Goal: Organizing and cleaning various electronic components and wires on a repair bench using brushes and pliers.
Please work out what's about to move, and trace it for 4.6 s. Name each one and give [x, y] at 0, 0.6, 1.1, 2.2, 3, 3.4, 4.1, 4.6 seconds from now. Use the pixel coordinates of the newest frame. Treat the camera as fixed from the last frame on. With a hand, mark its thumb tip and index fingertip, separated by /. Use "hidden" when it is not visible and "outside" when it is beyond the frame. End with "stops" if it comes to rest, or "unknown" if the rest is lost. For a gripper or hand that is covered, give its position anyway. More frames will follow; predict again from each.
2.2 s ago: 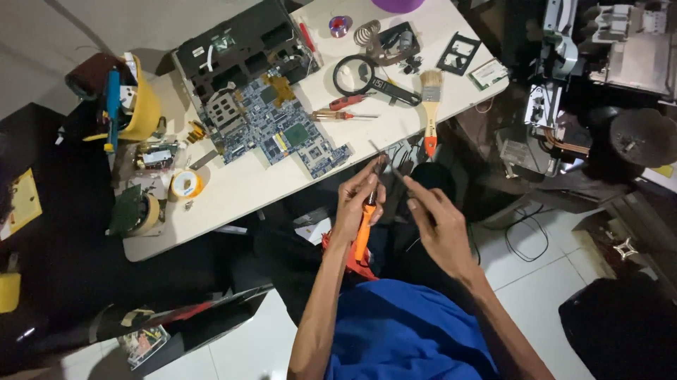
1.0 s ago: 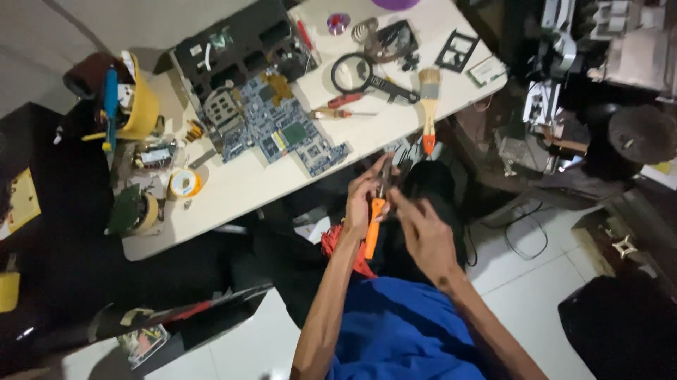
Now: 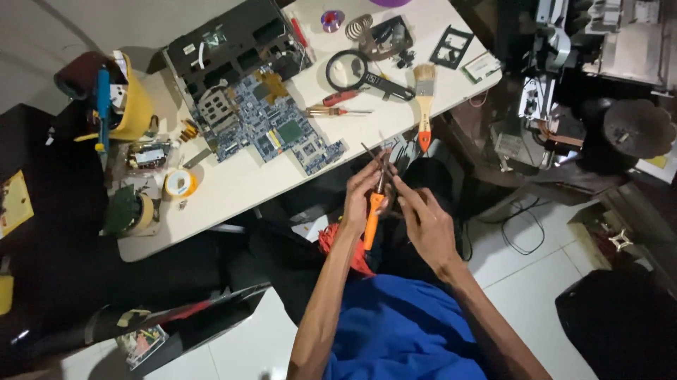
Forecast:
orange-handled soldering iron: [377, 202] [374, 208] [361, 199] [371, 204] [371, 206] [368, 202] [371, 204] [372, 207]
thin metal file with brown handle: [388, 173] [399, 169] [396, 166] [393, 164] [392, 158] [397, 191] [407, 168] [396, 166]
left hand: [381, 174]/[389, 152] [385, 175]/[389, 153] [373, 164]/[383, 145] [383, 166]/[391, 150] [381, 170]/[390, 154] [366, 169]/[370, 144] [375, 173]/[372, 152] [381, 173]/[377, 153]
right hand: [404, 202]/[394, 181] [411, 197]/[401, 175] [409, 198]/[400, 173] [407, 197]/[399, 171] [403, 187]/[399, 161] [366, 221]/[380, 212] [417, 194]/[412, 177] [416, 194]/[401, 170]

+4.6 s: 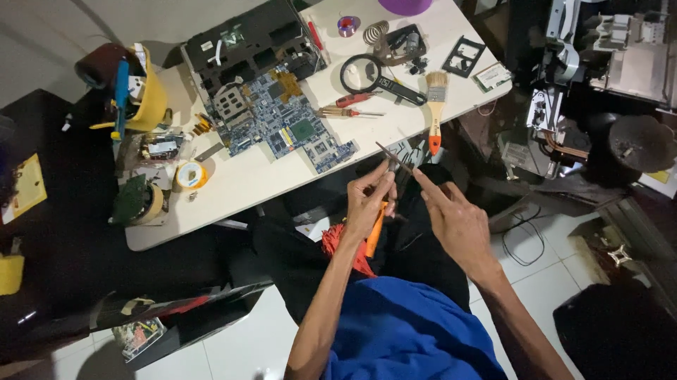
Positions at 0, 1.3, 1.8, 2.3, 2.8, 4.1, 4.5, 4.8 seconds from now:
orange-handled soldering iron: [382, 209] [387, 215] [378, 211] [379, 213] [367, 212] stops
thin metal file with brown handle: [408, 169] [411, 170] [409, 163] [403, 173] [425, 164] [396, 169] [401, 170] [401, 171]
left hand: [392, 176]/[389, 156] [400, 181]/[398, 165] [388, 176]/[385, 158] [390, 177]/[389, 160] [373, 181]/[383, 159] [378, 182]/[385, 156] stops
right hand: [427, 198]/[413, 173] [421, 201]/[412, 174] [419, 194]/[414, 166] [414, 202]/[408, 176] [433, 196]/[430, 170] [410, 198]/[401, 172] stops

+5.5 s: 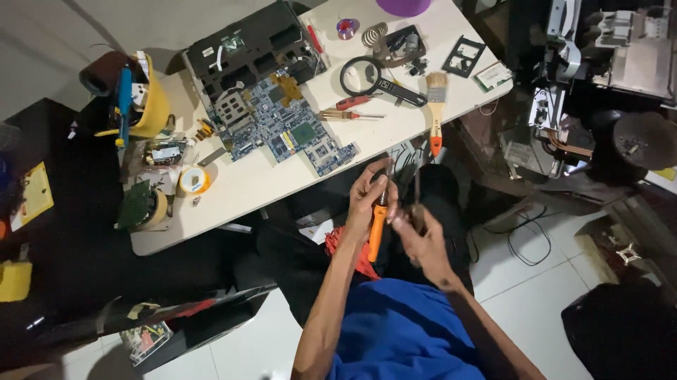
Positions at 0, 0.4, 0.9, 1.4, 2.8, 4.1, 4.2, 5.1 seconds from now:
orange-handled soldering iron: [380, 212] [377, 209] [383, 209] [395, 207] [382, 217] [377, 214] [379, 217] [378, 222]
thin metal file with brown handle: [417, 198] [403, 203] [412, 203] [416, 200] [404, 172] [399, 173] [401, 168] [406, 171]
left hand: [386, 178]/[390, 157] [379, 177]/[385, 160] [385, 191]/[390, 171] [417, 207]/[406, 180] [388, 187]/[388, 166] [383, 187]/[384, 165] [386, 187]/[386, 165] [384, 191]/[392, 166]
right hand: [392, 219]/[399, 224] [368, 235]/[390, 232] [378, 233]/[399, 229] [375, 230]/[399, 223] [419, 199]/[405, 172] [414, 202]/[405, 176] [414, 197]/[406, 170] [420, 195]/[409, 172]

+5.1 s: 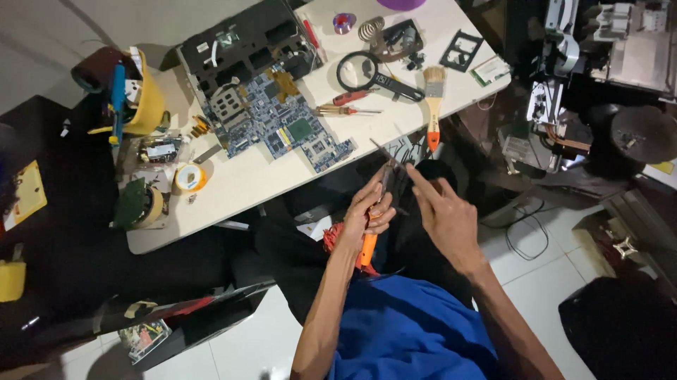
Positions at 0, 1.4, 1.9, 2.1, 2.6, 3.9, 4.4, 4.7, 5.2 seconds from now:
thin metal file with brown handle: [402, 167] [404, 163] [400, 173] [399, 166] [396, 170] [404, 173] [414, 178] [391, 180] [385, 175]
left hand: [380, 187]/[389, 162] [387, 188]/[390, 167] [381, 185]/[385, 161] [385, 187]/[389, 166] [379, 188]/[389, 168] [393, 194]/[396, 172] [367, 189]/[379, 166] [365, 195]/[373, 175] [371, 197]/[382, 177]
right hand: [416, 192]/[405, 168] [421, 188]/[411, 160] [414, 201]/[407, 177] [411, 193]/[405, 167] [412, 196]/[403, 173] [424, 195]/[408, 179] [431, 205]/[419, 184] [409, 202]/[395, 183] [404, 196]/[391, 177]

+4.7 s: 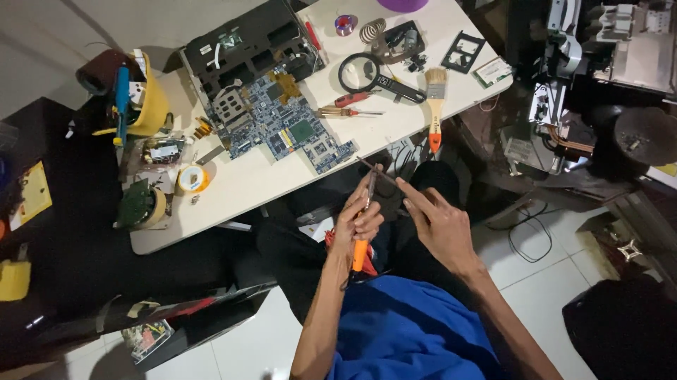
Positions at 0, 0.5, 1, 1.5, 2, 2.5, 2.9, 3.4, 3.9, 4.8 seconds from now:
orange-handled soldering iron: [364, 222] [368, 225] [366, 225] [373, 223] [374, 211] [374, 213] [377, 217] [367, 213] [367, 212] [373, 214]
thin metal file with brown handle: [391, 180] [386, 176] [390, 180] [422, 163] [402, 201] [400, 200] [390, 166] [380, 164] [387, 165] [390, 166]
left hand: [365, 195]/[374, 175] [372, 198]/[383, 178] [369, 197]/[383, 171] [382, 195]/[388, 169] [374, 184]/[376, 167] [375, 184]/[378, 167] [381, 189]/[381, 167] [372, 183]/[370, 162] [372, 179]/[373, 158] [381, 186]/[381, 167]
right hand: [409, 203]/[395, 183] [405, 197]/[392, 178] [406, 203]/[396, 183] [430, 188]/[429, 170] [373, 236]/[388, 226] [376, 237]/[391, 228] [410, 190]/[399, 170] [401, 184]/[389, 166] [402, 188]/[392, 167] [413, 193]/[398, 168]

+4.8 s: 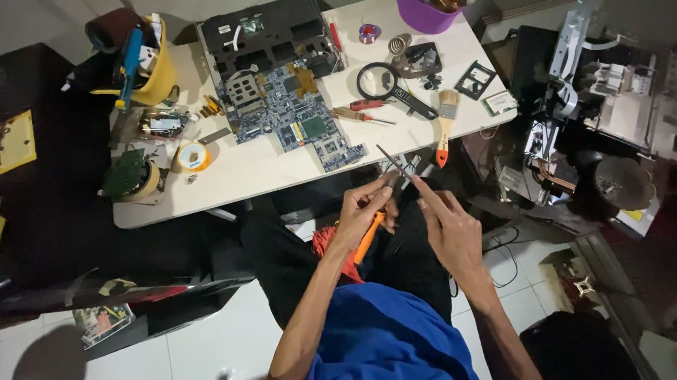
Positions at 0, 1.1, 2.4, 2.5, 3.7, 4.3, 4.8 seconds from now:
orange-handled soldering iron: [378, 218] [378, 223] [373, 215] [385, 206] [365, 226] [364, 230] [369, 232]
thin metal file with brown handle: [406, 174] [408, 174] [404, 180] [409, 170] [403, 187] [407, 190] [401, 187]
left hand: [390, 193]/[391, 174] [391, 195]/[392, 177] [389, 192]/[388, 176] [399, 196]/[398, 180] [379, 198]/[385, 180] [377, 201]/[388, 185] [385, 204]/[398, 190]
right hand: [424, 203]/[414, 177] [423, 204]/[409, 179] [414, 206]/[409, 183] [420, 199]/[414, 176] [422, 203]/[409, 190] [428, 207]/[416, 197] [422, 200]/[410, 187]

